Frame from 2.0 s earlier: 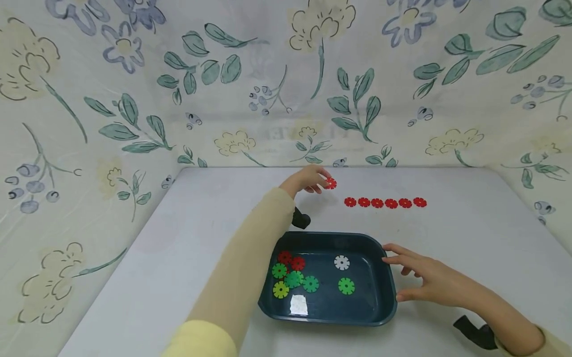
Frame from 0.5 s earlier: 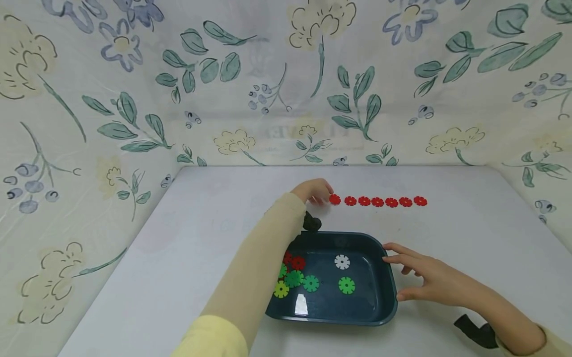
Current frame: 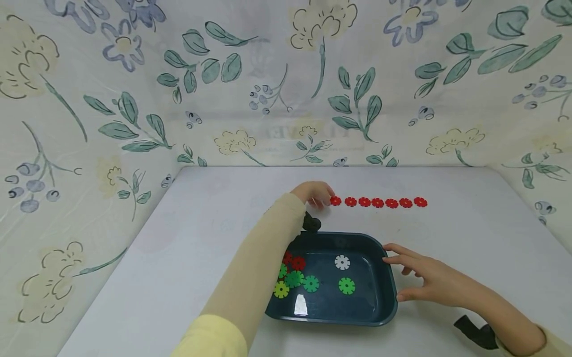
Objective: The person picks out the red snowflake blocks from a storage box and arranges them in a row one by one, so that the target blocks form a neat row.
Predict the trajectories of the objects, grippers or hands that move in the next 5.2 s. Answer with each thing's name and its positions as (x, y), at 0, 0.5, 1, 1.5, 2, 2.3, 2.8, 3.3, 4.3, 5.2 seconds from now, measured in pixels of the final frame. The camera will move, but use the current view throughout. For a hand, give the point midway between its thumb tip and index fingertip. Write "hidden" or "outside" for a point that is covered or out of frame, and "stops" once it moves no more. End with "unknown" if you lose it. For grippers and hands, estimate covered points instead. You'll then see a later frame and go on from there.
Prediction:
red snowflake block: (299, 263) (299, 263) (299, 263) (299, 263) (299, 263) (299, 263) (298, 264) (304, 266) (326, 277) (329, 265)
left hand: (326, 202) (328, 202) (328, 202) (339, 184) (334, 232) (315, 259) (293, 263) (294, 268) (320, 277) (323, 263)

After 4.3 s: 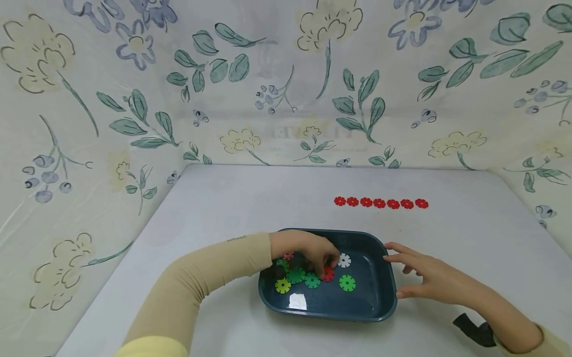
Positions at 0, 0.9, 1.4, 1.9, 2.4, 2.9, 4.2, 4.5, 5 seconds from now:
red snowflake block: (327, 274) (331, 262) (335, 242) (335, 207) (331, 181) (327, 183) (324, 201) stops
left hand: (321, 274) (325, 260) (329, 239) (330, 204) (326, 179) (321, 183) (318, 199) (320, 197) (323, 199)

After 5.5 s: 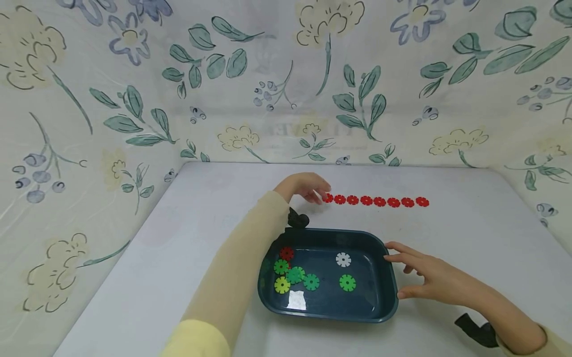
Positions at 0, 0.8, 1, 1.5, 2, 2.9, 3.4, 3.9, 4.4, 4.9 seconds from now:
red snowflake block: (287, 254) (287, 254) (287, 254) (287, 254) (287, 254) (287, 254) (286, 252) (292, 261) stops
left hand: (324, 190) (295, 223) (282, 238) (269, 254) (265, 259) unknown
right hand: (382, 277) (383, 277) (383, 278) (383, 278) (373, 266) (290, 257) (280, 257) (285, 265) (289, 269) (288, 268)

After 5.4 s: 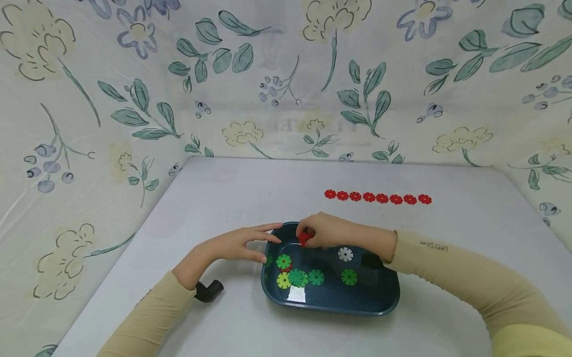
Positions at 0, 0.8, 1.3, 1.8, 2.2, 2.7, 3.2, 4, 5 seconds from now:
red snowflake block: (305, 238) (311, 185) (314, 180) (317, 188) (318, 192) (319, 193) (319, 192) hidden (318, 192)
right hand: (296, 244) (302, 188) (306, 181) (310, 189) (311, 192) (313, 194) (312, 191) (297, 209) (284, 270)

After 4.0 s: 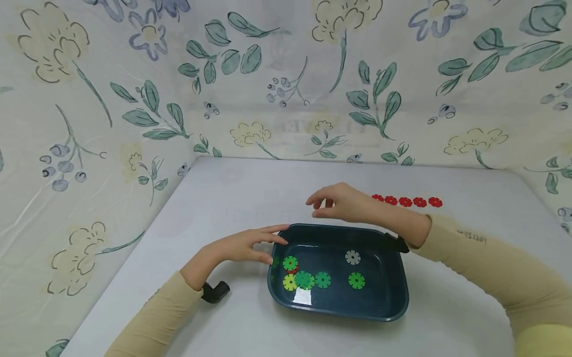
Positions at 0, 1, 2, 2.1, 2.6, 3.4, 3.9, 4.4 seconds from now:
red snowflake block: (294, 272) (294, 272) (294, 271) (297, 273) (300, 275) (304, 247) (308, 187) (311, 177)
right hand: (305, 211) (291, 272) (286, 274) (289, 278) (291, 280) (297, 249) (300, 190) (303, 178)

